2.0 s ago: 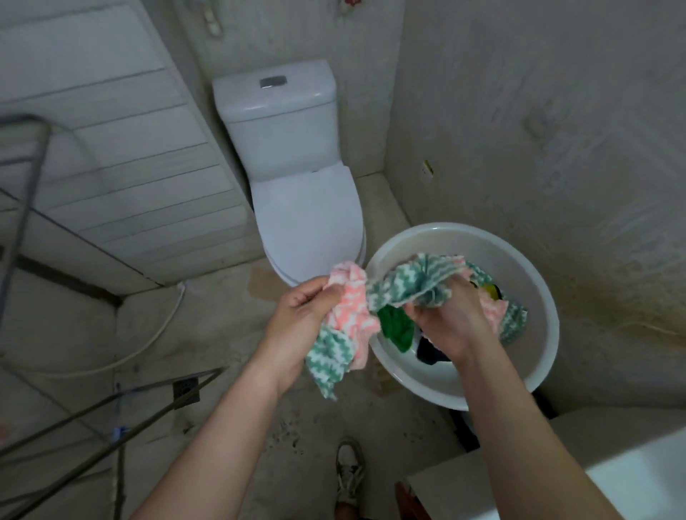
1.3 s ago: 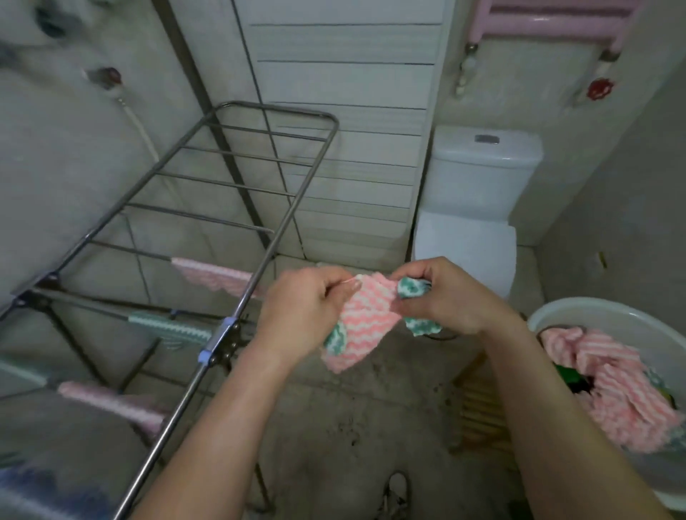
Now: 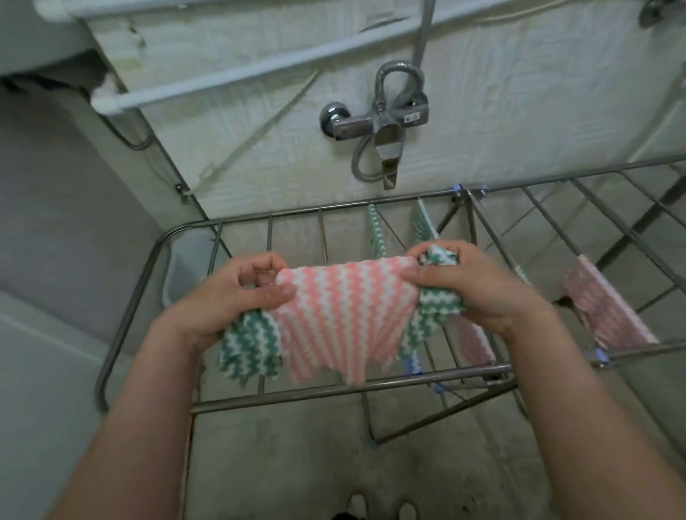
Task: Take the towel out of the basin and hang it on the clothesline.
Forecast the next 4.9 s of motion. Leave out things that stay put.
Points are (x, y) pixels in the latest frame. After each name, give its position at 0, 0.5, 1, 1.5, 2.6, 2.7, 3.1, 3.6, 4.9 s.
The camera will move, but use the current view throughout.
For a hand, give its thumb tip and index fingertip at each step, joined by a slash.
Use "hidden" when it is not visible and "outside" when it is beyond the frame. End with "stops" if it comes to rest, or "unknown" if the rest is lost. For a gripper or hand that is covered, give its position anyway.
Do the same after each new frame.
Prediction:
pink and white zigzag towel: (345, 316) (338, 331) (333, 325) (346, 321) (343, 326) (338, 332) (348, 361) stops
green and white zigzag towel: (250, 345) (269, 358) (259, 343) (250, 329) (287, 386) (285, 385) (268, 367) (281, 322) (277, 226)
green and white zigzag towel: (433, 305) (369, 281) (340, 329) (336, 334) (342, 342) (339, 343) (358, 347) (328, 326) (307, 246)
left hand: (304, 294)/(294, 291) (293, 293)/(291, 299) (298, 283)/(292, 298) (320, 288)/(318, 279) (337, 375)/(336, 368) (331, 375)/(329, 369) (299, 337)/(310, 325) (293, 281)/(290, 268) (247, 189)/(252, 186)
right hand: (403, 280)/(403, 274) (367, 288)/(369, 298) (327, 338)/(341, 337) (318, 344)/(336, 342) (325, 360)/(336, 352) (322, 358)/(335, 352) (331, 322)/(347, 339) (296, 296)/(294, 298) (281, 221)/(280, 229)

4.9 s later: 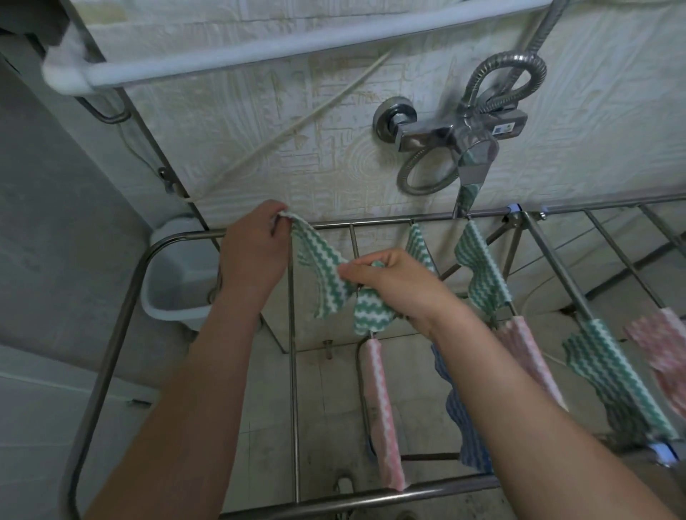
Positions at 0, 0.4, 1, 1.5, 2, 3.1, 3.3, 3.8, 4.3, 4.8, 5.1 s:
green and white zigzag towel: (322, 268) (381, 275) (365, 267) (363, 269) (362, 275) stops
green and white zigzag towel: (372, 309) (405, 311) (385, 316) (385, 311) (390, 295) (357, 416) (336, 441) (295, 463) (288, 424) (294, 400) (293, 404)
left hand: (280, 212)/(285, 205) (376, 227)/(376, 222) (370, 278)/(357, 241) (373, 295)/(363, 248) (379, 277)/(372, 238) (390, 335)/(357, 352) (361, 430)/(346, 394) (205, 431)/(217, 430) (243, 362)/(252, 372) (271, 346)/(264, 334) (282, 401)/(273, 377)
right hand: (336, 272)/(331, 280) (404, 279)/(417, 292) (367, 284)/(372, 299) (373, 285)/(371, 295) (378, 264)/(379, 269) (356, 358)/(338, 353) (389, 362)/(369, 349) (367, 402)/(342, 400) (327, 373)/(325, 370) (339, 347)/(329, 350) (315, 361)/(338, 329)

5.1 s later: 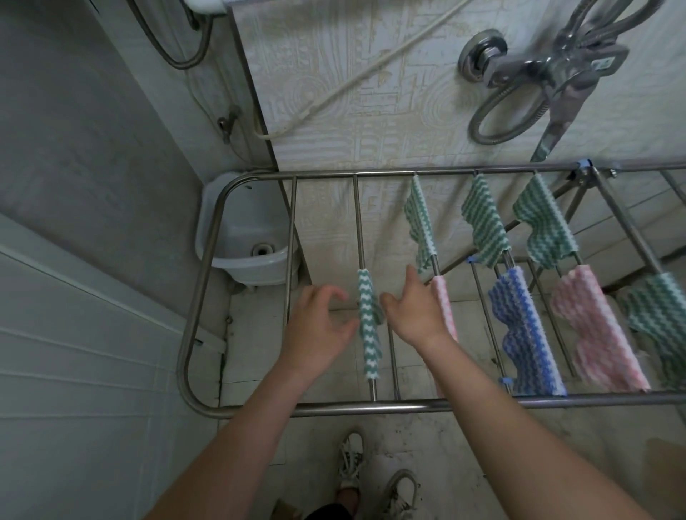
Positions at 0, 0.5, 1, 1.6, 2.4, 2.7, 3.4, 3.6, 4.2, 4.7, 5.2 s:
green and white zigzag towel: (369, 324) (367, 333) (367, 289) (372, 319) hidden hidden hidden hidden hidden hidden hidden
left hand: (359, 321)/(350, 299) (389, 374)/(373, 342) (399, 324)/(391, 286) (470, 357)/(450, 299) outside outside outside outside outside unknown
right hand: (386, 290)/(405, 266) (363, 307)/(367, 297) (425, 297)/(419, 294) (500, 349)/(483, 338) outside outside outside outside outside unknown

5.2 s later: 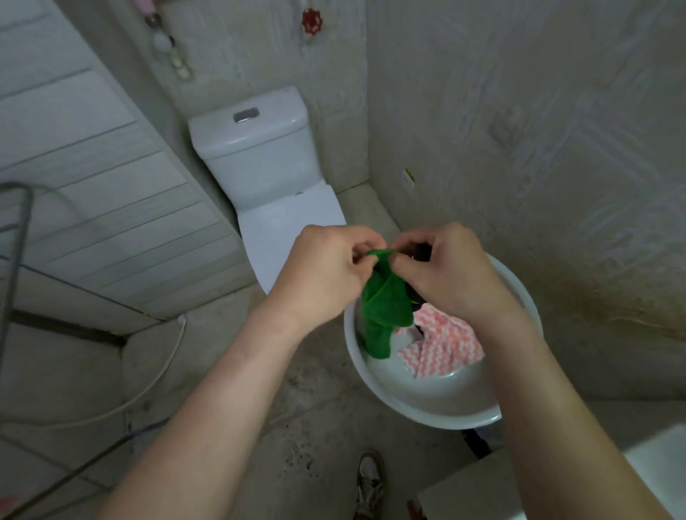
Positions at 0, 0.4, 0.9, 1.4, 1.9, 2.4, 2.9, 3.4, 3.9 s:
solid green towel: (384, 303) (325, 265) (20, 319) outside outside outside outside outside outside
yellow and black towel: (418, 281) (397, 294) (192, 358) outside outside outside outside outside outside
left hand: (375, 258)/(389, 249) (262, 271)/(285, 255) outside outside outside outside outside outside outside
right hand: (386, 256)/(381, 261) (374, 191)/(363, 202) (131, 302)/(134, 293) outside outside outside outside outside outside

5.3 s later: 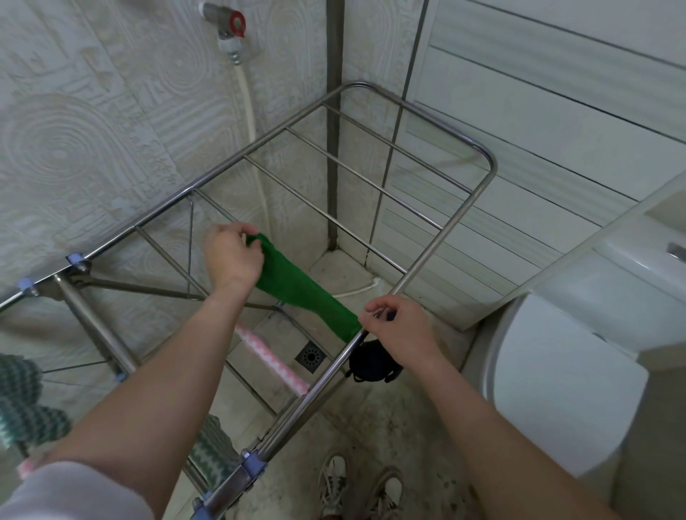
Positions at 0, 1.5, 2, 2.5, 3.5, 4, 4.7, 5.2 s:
solid green towel: (302, 287) (328, 268) stops
yellow and black towel: (373, 359) (535, 413) (522, 318) (429, 193) (388, 222) (382, 182) (347, 193) (364, 186)
left hand: (254, 240)/(257, 231) (541, 395)/(545, 346) (499, 143)/(451, 203) (328, 72)/(343, 103) (300, 196)/(306, 203) (302, 212)/(300, 208) (328, 177)/(323, 158) (305, 150)/(304, 127)
right hand: (361, 312)/(362, 309) (497, 372)/(505, 346) (579, 283)/(564, 282) (546, 109)/(536, 120) (442, 180)/(437, 192) (412, 89)/(411, 102) (339, 207)/(356, 187) (414, 214)/(406, 210)

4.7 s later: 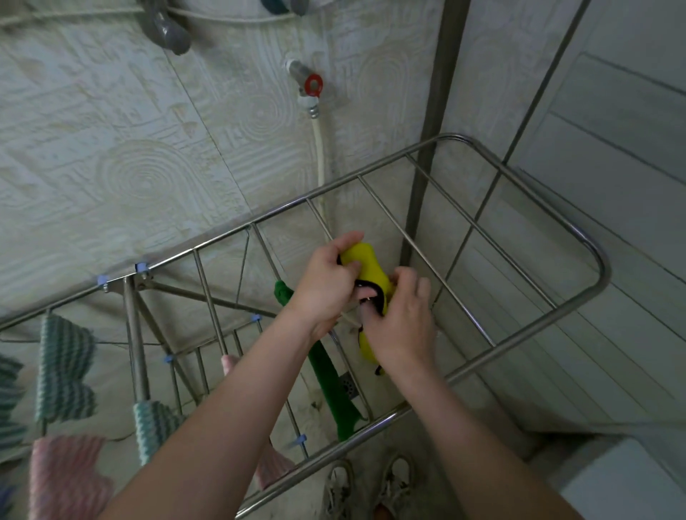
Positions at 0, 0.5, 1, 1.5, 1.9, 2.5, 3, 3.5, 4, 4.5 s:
yellow and black towel: (370, 287) (393, 282) (356, 318) (368, 327) (373, 302) (375, 307) (375, 317) (381, 326) (358, 297) (358, 297)
left hand: (355, 263)/(360, 237) (344, 225)/(354, 196) (304, 272)/(313, 260) (321, 298)/(324, 285) (335, 257)/(331, 257) (337, 240)/(337, 239) (394, 321)/(361, 263) (397, 341)/(361, 274) (451, 362)/(462, 362) outside
right hand: (360, 297)/(388, 279) (447, 332)/(442, 322) (351, 391)/(360, 408) (362, 412)/(364, 415) (411, 348)/(415, 349) (428, 403)/(436, 403) (412, 368)/(417, 371) (410, 373)/(411, 358) (485, 473)/(480, 456) outside

